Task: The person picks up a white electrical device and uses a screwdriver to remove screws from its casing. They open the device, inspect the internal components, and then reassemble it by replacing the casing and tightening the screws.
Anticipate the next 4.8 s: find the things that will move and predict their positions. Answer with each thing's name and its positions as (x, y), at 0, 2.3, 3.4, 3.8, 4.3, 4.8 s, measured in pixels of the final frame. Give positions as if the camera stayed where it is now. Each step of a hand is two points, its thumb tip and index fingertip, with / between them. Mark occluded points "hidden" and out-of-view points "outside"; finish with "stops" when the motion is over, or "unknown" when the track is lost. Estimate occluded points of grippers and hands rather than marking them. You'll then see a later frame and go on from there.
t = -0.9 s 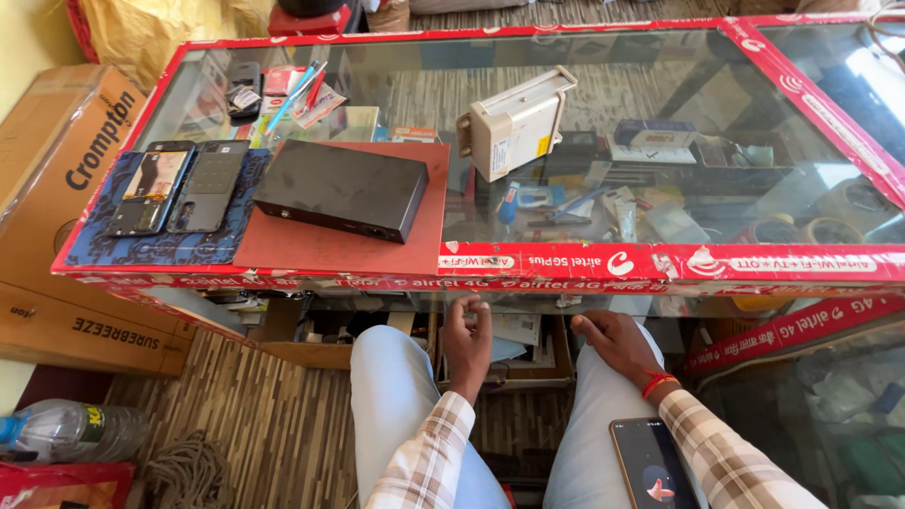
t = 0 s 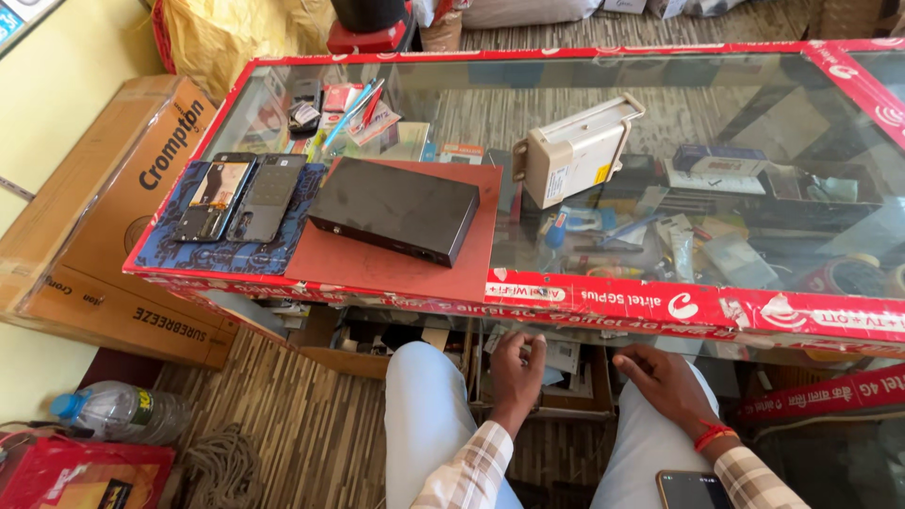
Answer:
white electrical device with yellow sticker: (577, 151) (592, 136) (588, 146) (588, 144) (582, 147) (581, 149)
left hand: (543, 333)/(539, 343) (587, 151)/(542, 123) (574, 131)/(522, 105) (584, 137)/(534, 107) (570, 136)/(533, 110) (595, 140)/(545, 108)
right hand: (611, 354)/(615, 353) (601, 152)/(612, 88) (694, 75)/(662, 65) (683, 84)/(649, 69) (674, 78)/(649, 72) (620, 110)/(614, 109)

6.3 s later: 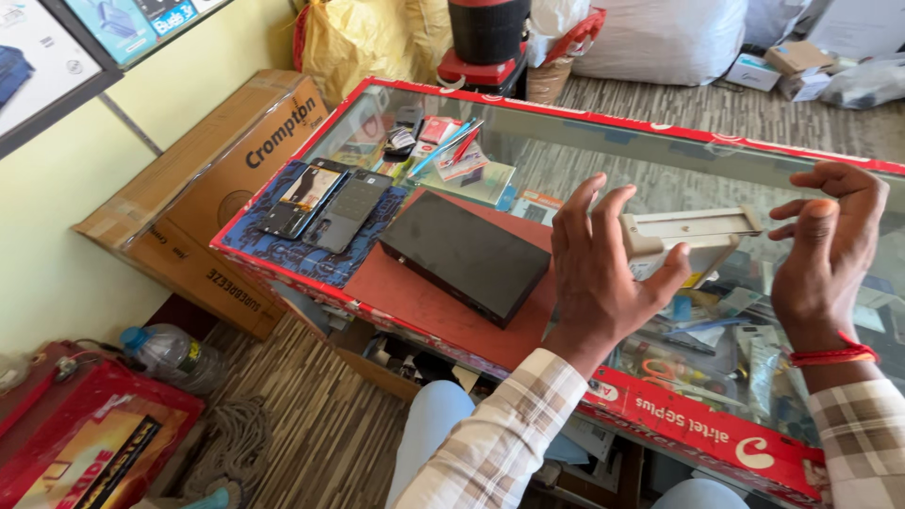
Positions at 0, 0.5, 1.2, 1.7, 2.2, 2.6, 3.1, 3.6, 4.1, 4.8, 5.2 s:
white electrical device with yellow sticker: (686, 242) (693, 241) (684, 240) (685, 245) (688, 245) (691, 246) (687, 250) (683, 255) (682, 253) (715, 238) (710, 222)
left hand: (684, 250)/(629, 193) (685, 253)/(631, 195) (683, 253)/(633, 198) (678, 249)/(635, 196) (676, 247)/(640, 196) (683, 250)/(645, 200) (686, 252)/(642, 199) (682, 243)/(631, 194) (683, 250)/(639, 201) (752, 225)/(716, 170) (741, 228)/(715, 204)
right hand: (818, 214)/(820, 176) (790, 218)/(775, 186) (743, 208)/(739, 210) (748, 205)/(743, 200) (755, 202)/(749, 192) (755, 206)/(754, 194) (764, 248)/(785, 241) (674, 490)/(676, 465) (700, 426)/(716, 400) (702, 395)/(706, 382) (706, 387)/(713, 373)

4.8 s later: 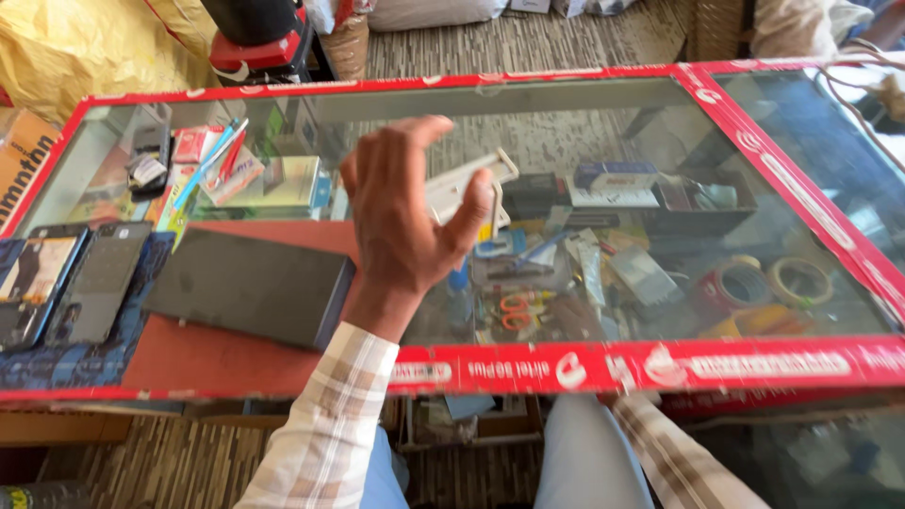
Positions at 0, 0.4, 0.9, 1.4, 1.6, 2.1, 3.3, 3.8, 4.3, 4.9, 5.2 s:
white electrical device with yellow sticker: (460, 198) (459, 179) (460, 169) (461, 165) (461, 166) (464, 167) (461, 173) (462, 179) stops
orange-handled scissors: (520, 311) (520, 311) (527, 291) (535, 269) (532, 265) (538, 260) (527, 230) (527, 230) (541, 265) (517, 304) (514, 311)
left hand: (483, 176)/(437, 129) (486, 177)/(458, 160) (491, 181)/(460, 171) (490, 180)/(457, 170) (490, 181)/(457, 171) (490, 181)/(457, 170) (487, 178)/(455, 170) (480, 182)/(449, 173) (476, 183)/(445, 176) stops
right hand: (542, 316)/(544, 302) (548, 305)/(552, 289) (542, 321)/(538, 302) (563, 290)/(559, 274) (553, 299)/(554, 288) (538, 335)/(535, 304) (546, 335)/(545, 312) (578, 302)/(571, 284) (581, 305)/(574, 297) (554, 325)/(545, 312) (554, 335)/(544, 311)

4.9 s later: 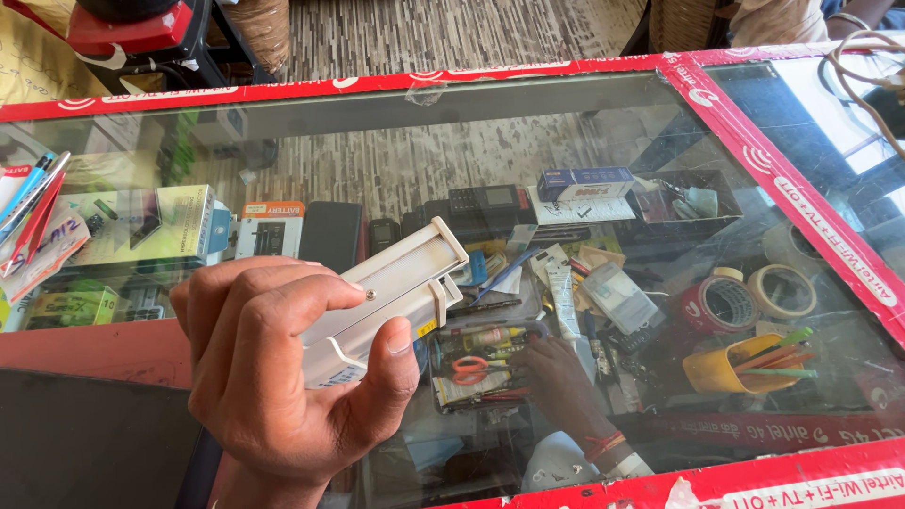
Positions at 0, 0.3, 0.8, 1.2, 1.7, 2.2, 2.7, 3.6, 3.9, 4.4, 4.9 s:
white electrical device with yellow sticker: (375, 308) (378, 307) (364, 319) (370, 339) (350, 304) (348, 308) (364, 308) (427, 307) (432, 322) (432, 333) (481, 297)
left hand: (399, 305)/(344, 297) (395, 303)/(340, 298) (390, 298)/(337, 296) (365, 312)/(317, 289) (283, 271)/(277, 263) (349, 305)/(307, 273) (374, 343)/(334, 270) (358, 326)/(334, 254) (357, 317)/(335, 248) (354, 317)/(336, 258) (407, 313)/(394, 251)
right hand: (525, 375)/(514, 361) (526, 387)/(513, 359) (508, 501)/(490, 459) outside/(456, 462) (338, 338)/(373, 231) (369, 329)/(401, 266) (369, 301)/(423, 224) (533, 226)/(443, 167) (539, 260)/(428, 180) (504, 278)/(403, 203) (508, 213)/(436, 157)

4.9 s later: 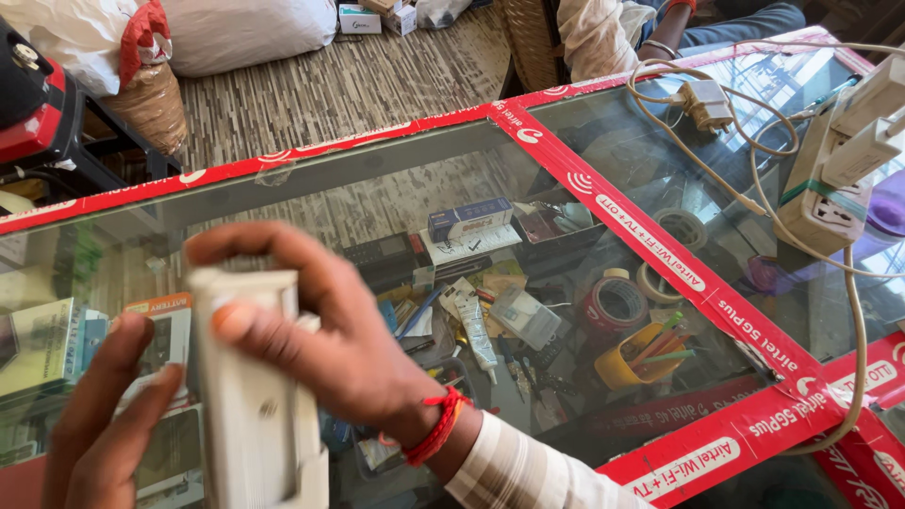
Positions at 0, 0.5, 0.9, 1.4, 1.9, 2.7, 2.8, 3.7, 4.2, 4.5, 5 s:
white electrical device with yellow sticker: (259, 396) (261, 309) (239, 309) (161, 337) (165, 314) (187, 320) (194, 320) (251, 336) (267, 356) (265, 359) (260, 360)
left hand: (208, 422)/(185, 363) (185, 422)/(160, 373) (108, 384)/(79, 364) outside/(22, 368) (214, 401)/outside (241, 391)/outside (247, 388)/(18, 319) (275, 408)/(120, 318) (285, 423)/(153, 328) (286, 427)/(153, 331) (293, 430)/(157, 328)
right hand: (236, 324)/(214, 263) (307, 271)/(291, 175) (302, 240)/(279, 182) (241, 324)/(239, 271) (260, 279)/(259, 235) (284, 272)/(249, 241) (286, 277)/(257, 232) (275, 288)/(309, 260) (281, 304)/(333, 283) (284, 308)/(328, 281) (297, 288)/(319, 265)

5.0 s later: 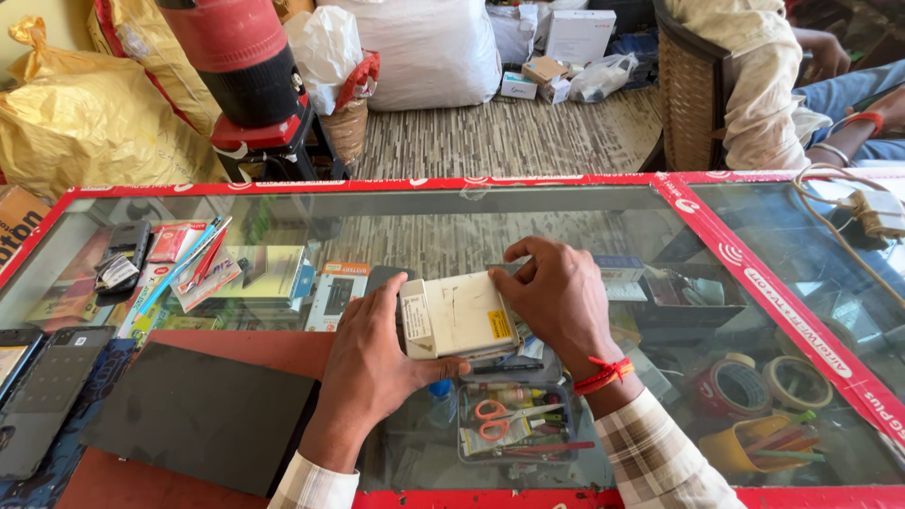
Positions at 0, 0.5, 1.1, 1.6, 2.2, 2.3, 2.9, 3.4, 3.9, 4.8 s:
left hand: (469, 371)/(399, 274) (474, 371)/(403, 274) (477, 374)/(408, 252) (478, 374)/(408, 253) (477, 375)/(407, 256) stops
right hand: (495, 273)/(511, 262) (479, 282)/(490, 266) (482, 284)/(502, 260) (482, 285)/(501, 262) (485, 287)/(502, 272) (485, 288)/(501, 273) (487, 293)/(495, 275) (488, 295)/(498, 273) (489, 295)/(501, 271) (502, 286)/(514, 263)

